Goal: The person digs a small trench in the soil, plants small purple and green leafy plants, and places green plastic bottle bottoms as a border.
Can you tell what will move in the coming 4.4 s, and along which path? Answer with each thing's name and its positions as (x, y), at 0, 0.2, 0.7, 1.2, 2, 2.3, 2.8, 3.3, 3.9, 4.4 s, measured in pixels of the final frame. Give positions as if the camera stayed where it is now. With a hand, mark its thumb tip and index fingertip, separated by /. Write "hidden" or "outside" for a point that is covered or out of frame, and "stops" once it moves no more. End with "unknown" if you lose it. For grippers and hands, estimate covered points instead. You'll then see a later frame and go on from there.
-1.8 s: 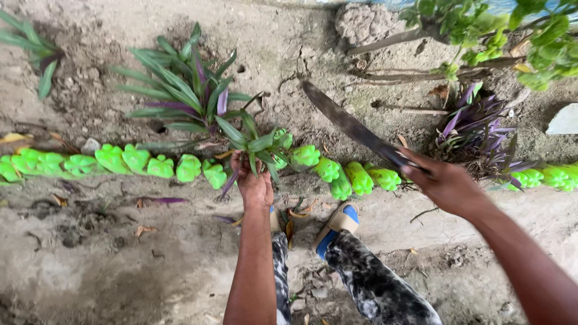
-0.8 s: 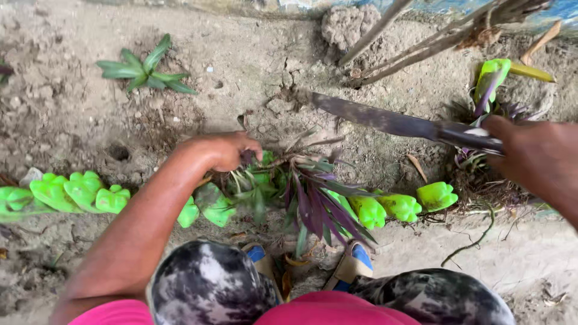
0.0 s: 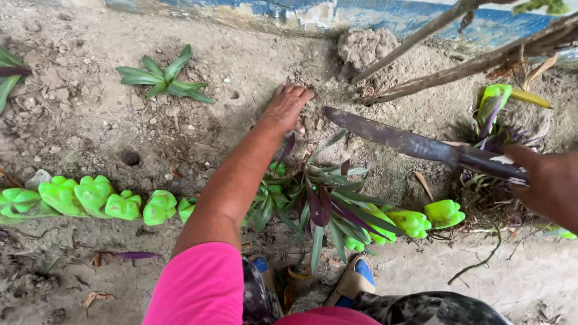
machete with black handle: (426, 149) (380, 139) (396, 156) (379, 132) (392, 147) (392, 153) (381, 165) (408, 216) stops
clump of purple and green leafy plants: (316, 199) (316, 199) (316, 199) (316, 199) (316, 199) (316, 199) (318, 208) (342, 127) (341, 126) (363, 111)
left hand: (301, 131)/(312, 92) (294, 133)/(312, 93) (298, 122)/(292, 109) (286, 110)/(310, 86) (304, 114)/(302, 113) (270, 157)/(273, 154) (298, 182)/(298, 169) (285, 137)/(274, 118) (280, 166)/(277, 167) (296, 172)/(285, 140)
right hand: (466, 175)/(457, 148) (437, 158)/(426, 144) (480, 185)/(470, 168) (445, 156)/(438, 140) (436, 200)/(450, 179) (435, 204)/(452, 187) (413, 198)/(418, 177) (396, 181)/(394, 169) (306, 175)/(293, 161) (308, 164)/(314, 143)

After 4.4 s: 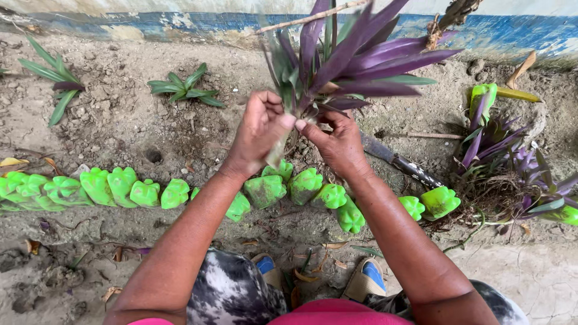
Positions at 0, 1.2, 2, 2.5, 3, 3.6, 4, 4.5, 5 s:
clump of purple and green leafy plants: (334, 68) (287, 64) (275, 63) (227, 47) (217, 57) (232, 56) (244, 52) (254, 56) (169, 51)
small green leafy offshoot: hidden hidden (315, 165) (348, 120) (316, 139) (300, 86) (299, 77) (305, 79) (319, 101)
left hand: (288, 119)/(281, 99) (280, 108)/(282, 99) (272, 99)/(275, 92) (245, 83)/(245, 82) (235, 89)/(234, 81) (254, 100)/(248, 88) (257, 100)/(254, 86) (264, 101)/(262, 92) (187, 76)/(186, 68)
right hand: (301, 125)/(305, 111) (298, 108)/(300, 110) (298, 138)/(296, 125) (302, 138)/(309, 134) (302, 137)/(301, 116) (267, 106)/(271, 92) (267, 109)/(271, 92) (272, 105)/(273, 98) (294, 126)/(297, 128)

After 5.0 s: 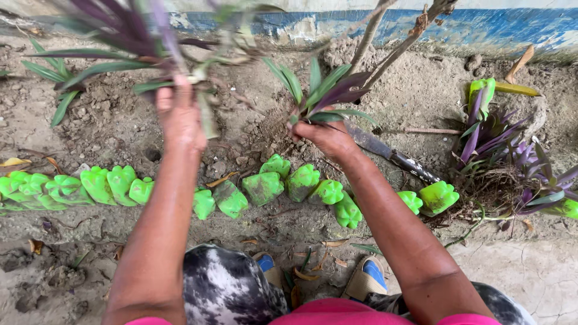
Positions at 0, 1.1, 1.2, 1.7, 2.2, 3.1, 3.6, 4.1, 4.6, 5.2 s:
clump of purple and green leafy plants: (163, 50) (243, 132) (336, 134) (474, 111) (446, 104) stops
small green leafy offshoot: (314, 97) (453, 111) (535, 104) (537, 115) (321, 94) (294, 87) (295, 89) (297, 91) (294, 87) (291, 85)
left hand: (179, 75)/(179, 66) (240, 179)/(238, 159) (313, 160)/(313, 156) (455, 102)/(442, 85) (276, 134)/(260, 107) (282, 115)/(278, 96) (291, 108)/(290, 95) (288, 104)/(278, 92) (294, 101)/(278, 89) (293, 104)/(285, 90)
right hand: (289, 123)/(292, 125) (426, 119)/(428, 110) (494, 111)/(496, 110) (486, 129)/(494, 116) (311, 110)/(317, 104) (290, 103)/(295, 103) (294, 108)/(297, 96) (296, 105)/(303, 91) (337, 100)/(326, 89) (300, 139)/(298, 127)

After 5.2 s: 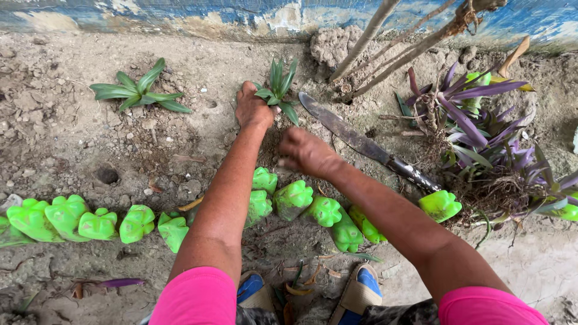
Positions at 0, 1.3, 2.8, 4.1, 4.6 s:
machete with black handle: (368, 148) (368, 148) (368, 148) (439, 211) (410, 186)
small green leafy offshoot: (277, 92) (281, 92) (287, 100) stops
left hand: (280, 112)/(270, 97) (281, 117)/(272, 92) (257, 118)/(256, 99) (296, 149)/(298, 129) (281, 154)/(296, 141)
right hand: (290, 155)/(287, 141) (300, 111)/(291, 96) (318, 134)/(312, 106) (465, 245)/(458, 213) (421, 208)/(419, 169)

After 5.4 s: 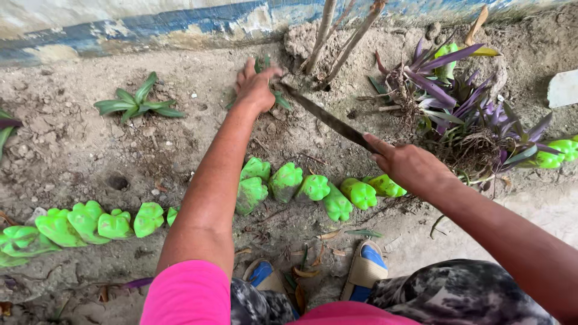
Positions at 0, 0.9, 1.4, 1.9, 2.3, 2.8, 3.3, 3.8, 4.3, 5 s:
machete with black handle: (354, 135) (342, 111) (382, 128) (370, 144) (354, 141) (357, 155) (339, 157) (312, 155) (300, 157) (323, 165)
left hand: (271, 99)/(278, 66) (255, 123)/(268, 94) (251, 126)/(247, 88) (237, 127)/(242, 103) (227, 138)/(220, 110) (227, 137)/(221, 114) (224, 138)/(225, 114) (225, 137)/(230, 109) (223, 130)/(224, 101) (233, 120)/(236, 101)
right hand: (378, 158)/(370, 130) (354, 127)/(348, 105) (398, 148)/(388, 119) (393, 165)/(387, 134) (413, 156)/(354, 149) (394, 186)/(372, 159) (367, 186)/(346, 159) (329, 168)/(320, 153) (303, 163)/(297, 150) (324, 180)/(310, 157)

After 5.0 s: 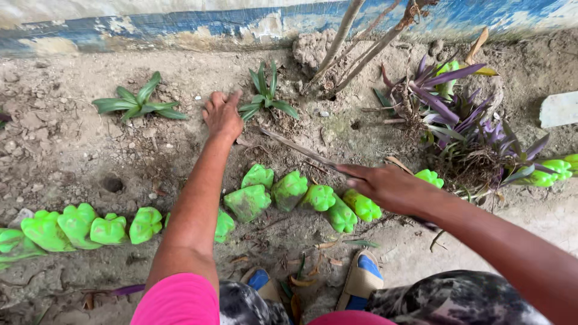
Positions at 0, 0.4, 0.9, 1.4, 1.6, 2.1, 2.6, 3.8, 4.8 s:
machete with black handle: (336, 167) (346, 149) (391, 165) (400, 130) (381, 120) (419, 131) (382, 136) (358, 116) (358, 125)
left hand: (238, 117)/(241, 99) (247, 98)/(238, 99) (276, 95)/(280, 86) (267, 109)/(275, 99) (267, 107)/(277, 97) (259, 109)/(274, 99) (262, 110)/(273, 100) (234, 105)/(241, 72) (236, 108)/(241, 89)
right hand: (337, 182)/(322, 158) (358, 169)/(347, 148) (401, 156)/(391, 170) (451, 153)/(415, 137) (412, 127)/(371, 119) (444, 148)/(399, 131) (396, 143)/(386, 132) (373, 129)/(365, 109) (378, 152)/(364, 131)

